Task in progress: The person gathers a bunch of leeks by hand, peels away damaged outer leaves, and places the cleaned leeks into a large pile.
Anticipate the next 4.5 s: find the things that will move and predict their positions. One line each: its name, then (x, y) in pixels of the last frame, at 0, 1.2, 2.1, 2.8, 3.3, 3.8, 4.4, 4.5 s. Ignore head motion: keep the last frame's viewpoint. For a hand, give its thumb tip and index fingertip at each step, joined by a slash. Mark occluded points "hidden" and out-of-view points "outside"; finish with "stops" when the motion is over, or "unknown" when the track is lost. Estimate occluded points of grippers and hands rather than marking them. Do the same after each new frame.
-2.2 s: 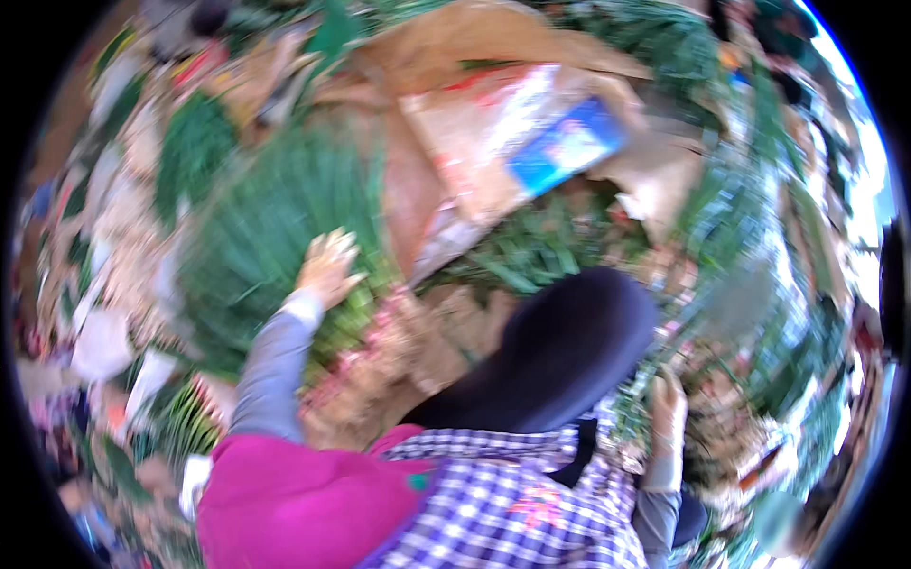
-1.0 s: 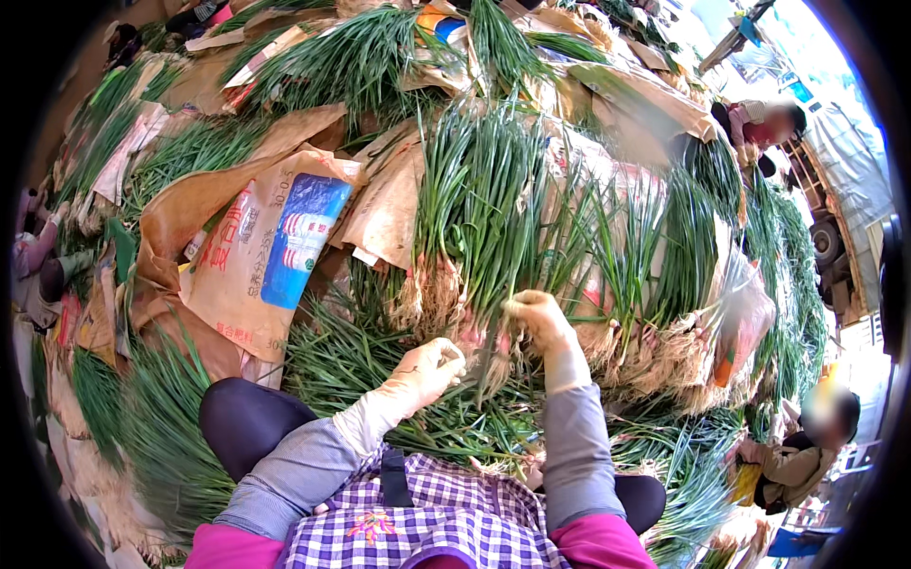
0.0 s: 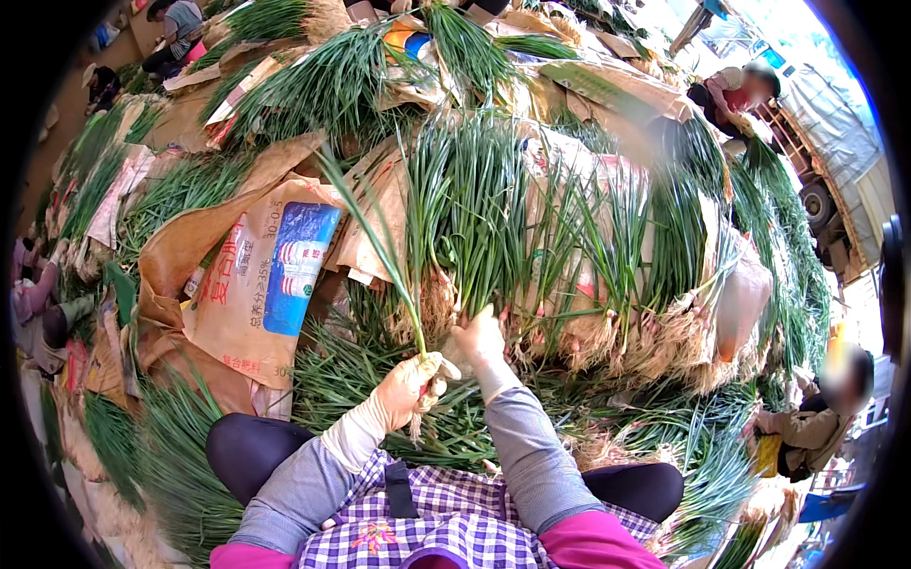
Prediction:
bunch of green leeks: (406, 299) (434, 318) (426, 303) (422, 311) (414, 307) (433, 313) (416, 306) (422, 304)
left hand: (437, 356)/(454, 376) (452, 386)/(444, 383) (446, 369)/(451, 370) (433, 364)/(436, 363) (426, 359)/(426, 331) (460, 382)/(454, 376) (448, 371)/(444, 367) (451, 370)/(447, 367)
right hand: (470, 323)/(489, 316) (457, 354)/(461, 364) (479, 335)/(479, 339) (448, 336)/(444, 339) (500, 288)/(509, 285) (461, 359)/(462, 363) (518, 316)/(530, 308) (520, 307)/(534, 297)

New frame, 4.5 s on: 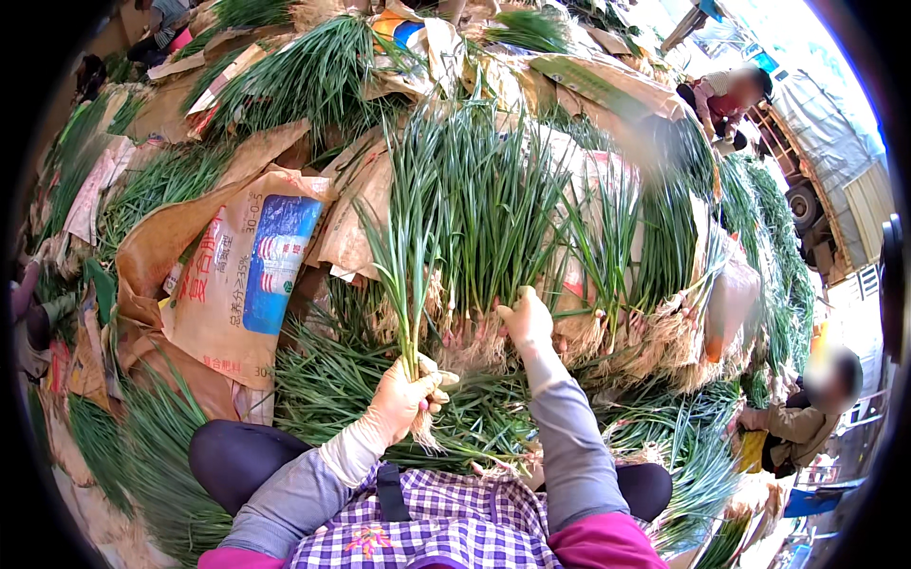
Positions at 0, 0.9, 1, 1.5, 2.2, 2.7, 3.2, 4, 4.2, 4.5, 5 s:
bunch of green leeks: (406, 306) (412, 303) (383, 294) (402, 298) (431, 326) (422, 319) (373, 283) (386, 302) (408, 311) (410, 312) (404, 300)
single leek with pale stem: hidden hidden hidden hidden hidden hidden (700, 248) (682, 273) stops
left hand: (436, 374)/(432, 371) (430, 370)/(422, 364) (404, 355)/(403, 339) (431, 378)/(432, 372) (447, 402)/(461, 401) (440, 394)/(449, 392) (424, 370)/(414, 366) (425, 375)/(420, 370) (440, 387)/(434, 384) (428, 382)/(425, 375) (424, 363)/(426, 366)
right hand: (505, 307)/(520, 296) (470, 380)/(471, 383) (474, 389)/(489, 392) (516, 300)/(510, 296) (461, 356)/(441, 355) (456, 390)/(461, 379) (683, 255)/(680, 254) (464, 318)/(463, 304) (433, 362)/(434, 361) (437, 342)/(438, 354) (470, 283)/(477, 280)

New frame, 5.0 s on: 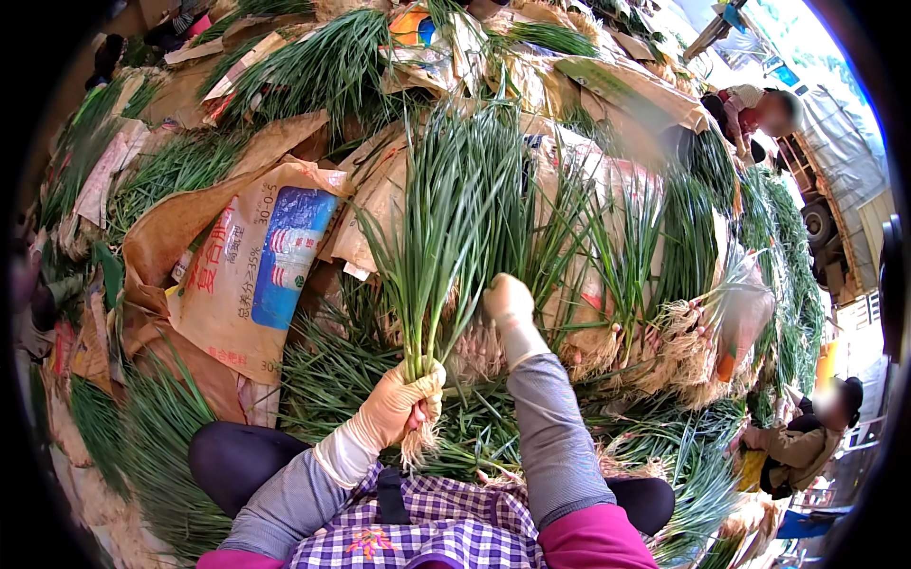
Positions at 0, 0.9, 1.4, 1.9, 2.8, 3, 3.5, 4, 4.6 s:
bunch of green leeks: (421, 306) (424, 319) (420, 325) (362, 280) (389, 302) (394, 298) (417, 315) (411, 318) (402, 322)
left hand: (439, 373)/(440, 375) (432, 383)/(436, 385) (431, 384)/(442, 386) (405, 344)/(408, 347) (424, 361)/(430, 354) (416, 361)/(422, 354) (445, 385)/(443, 382) (437, 386)/(433, 387) (420, 377)/(430, 384)
right hand: (488, 288)/(495, 285) (498, 352)/(501, 362) (441, 382)/(438, 371) (507, 440)/(508, 441) (574, 320)/(583, 312) (484, 314)/(486, 314) (475, 343)/(469, 343) (467, 348)/(471, 352) (433, 334)/(429, 338)

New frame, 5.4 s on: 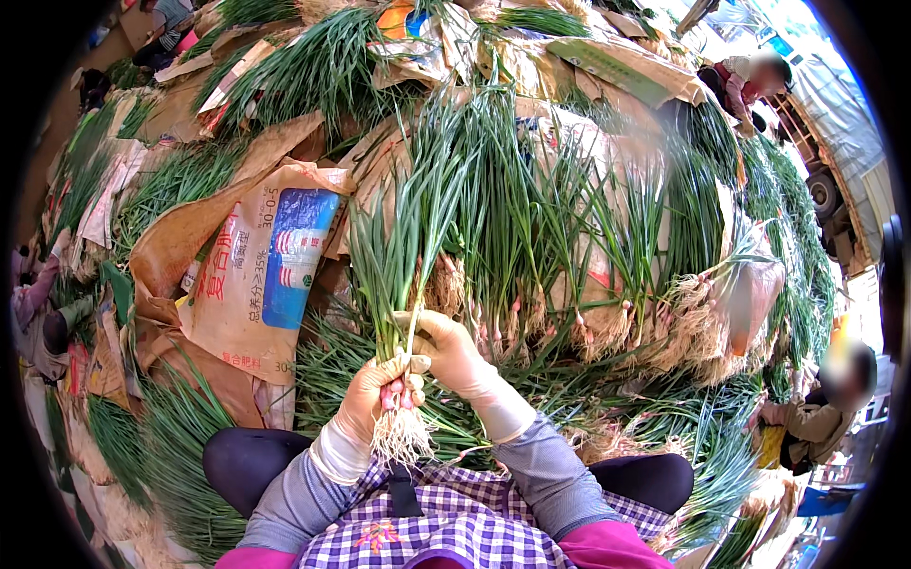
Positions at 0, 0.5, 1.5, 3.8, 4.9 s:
bunch of green leeks: (394, 306) (379, 304) (351, 294) (352, 309) (358, 302)
left hand: (400, 356)/(419, 361) (389, 343)/(409, 358) (387, 349)/(383, 306) (388, 350)/(386, 340) (395, 354)/(397, 345)
right hand: (406, 340)/(396, 318) (398, 347)/(384, 305) (522, 221)/(518, 215) (437, 346)/(449, 346) (432, 325)/(445, 324)

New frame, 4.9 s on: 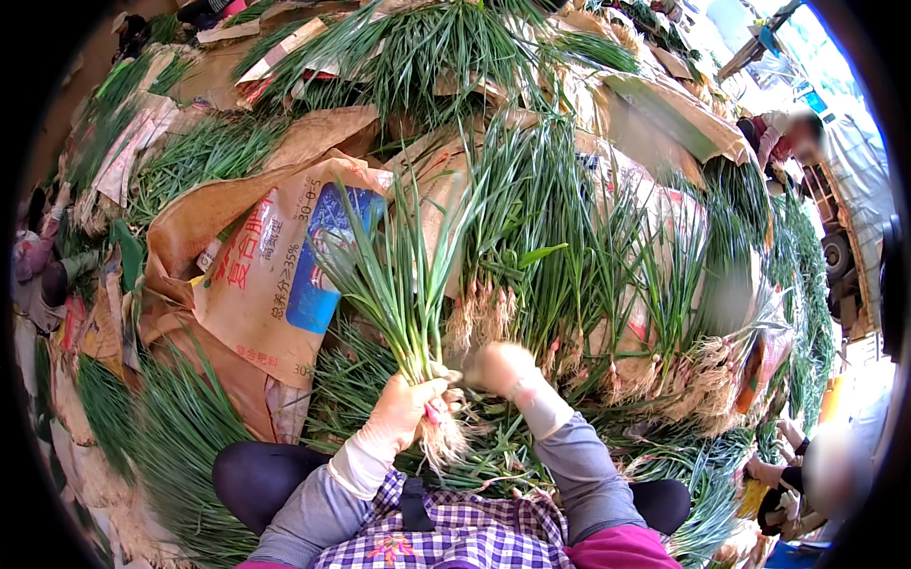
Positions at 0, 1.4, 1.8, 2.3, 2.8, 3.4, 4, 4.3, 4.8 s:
bunch of green leeks: (413, 324) (457, 333) (483, 354) (491, 380) (490, 374) (480, 371) (479, 381) (475, 377) (482, 367)
single green leek: hidden hidden hidden hidden hidden hidden hidden (507, 345) (576, 315)
left hand: (445, 384)/(448, 375) (483, 400)/(487, 391) (501, 420)/(503, 409) (518, 440)/(523, 433) (506, 439)/(512, 429) (503, 430)/(502, 425) (495, 438)/(500, 436) (482, 427)/(491, 429) (500, 442)/(498, 438)
right hand: (476, 353)/(488, 353) (604, 349)/(608, 340) (594, 350)/(603, 332) (577, 419)/(562, 412) (532, 384)/(510, 389) (523, 376)/(513, 387) (513, 386)/(496, 384) (503, 376)/(499, 382) (566, 382)/(565, 371)

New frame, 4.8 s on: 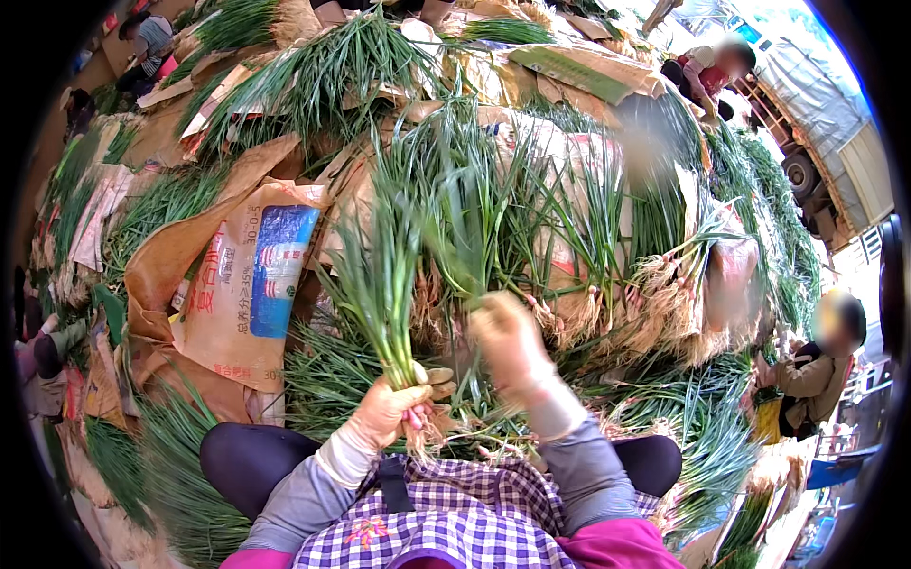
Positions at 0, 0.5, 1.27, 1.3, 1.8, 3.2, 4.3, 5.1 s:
bunch of green leeks: (389, 320) (370, 307) (314, 301) (315, 301) (356, 307) (318, 304) (336, 314) (345, 311)
single green leek: (467, 256) (631, 198) hidden hidden hidden hidden hidden hidden
left hand: (424, 388)/(421, 385) (411, 367)/(408, 354) (352, 349)/(345, 332) (354, 350)/(346, 333) (388, 353)/(383, 339) (371, 343)/(363, 323) (375, 353)/(377, 344) (383, 352)/(387, 345)
right hand: (475, 320)/(475, 312) (624, 241)/(622, 235) (491, 267)/(489, 258) (488, 281)/(483, 272) (496, 278)/(506, 253) (420, 240)/(423, 234) (403, 311)/(410, 320) (410, 300)/(412, 301)

